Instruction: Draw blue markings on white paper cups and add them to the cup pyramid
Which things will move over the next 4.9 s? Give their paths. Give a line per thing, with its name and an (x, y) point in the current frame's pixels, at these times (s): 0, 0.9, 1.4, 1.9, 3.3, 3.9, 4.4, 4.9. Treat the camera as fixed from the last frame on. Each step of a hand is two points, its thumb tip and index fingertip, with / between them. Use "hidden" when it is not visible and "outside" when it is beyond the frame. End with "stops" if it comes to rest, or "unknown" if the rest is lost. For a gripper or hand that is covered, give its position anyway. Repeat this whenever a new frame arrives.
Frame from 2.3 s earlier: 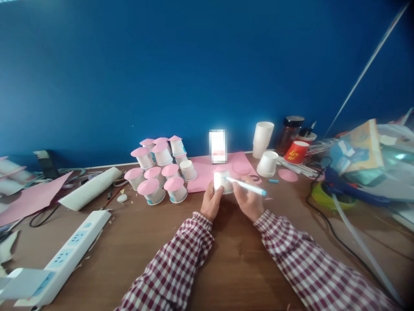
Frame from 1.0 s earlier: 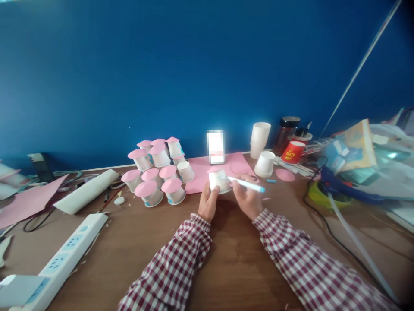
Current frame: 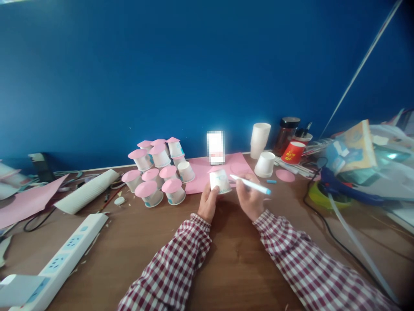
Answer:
white and blue marker: (250, 184) (241, 190) (240, 190) (240, 190) (249, 185) (243, 189) (243, 189) (248, 184)
right hand: (238, 181)/(237, 179) (231, 187)/(229, 184) (230, 187)/(228, 183) (230, 187)/(228, 184) (235, 183)/(234, 181) (231, 185)/(230, 184) (231, 185)/(230, 184) (235, 181)/(235, 181)

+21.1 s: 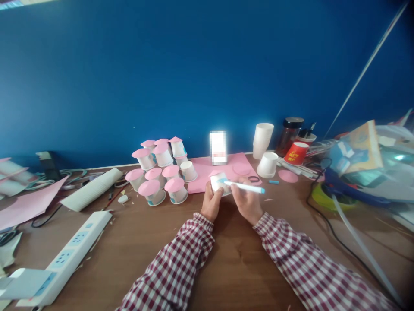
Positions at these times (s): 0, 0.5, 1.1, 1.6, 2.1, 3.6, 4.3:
white paper cup with pink roof: (220, 183) (220, 183) (220, 183) (221, 184) (221, 183) (133, 208) (140, 193)
left hand: (221, 187)/(218, 180) (222, 187)/(218, 181) (222, 188)/(218, 181) (222, 187)/(218, 181) (222, 187)/(218, 181) (138, 214)/(119, 210) (138, 208)/(130, 203)

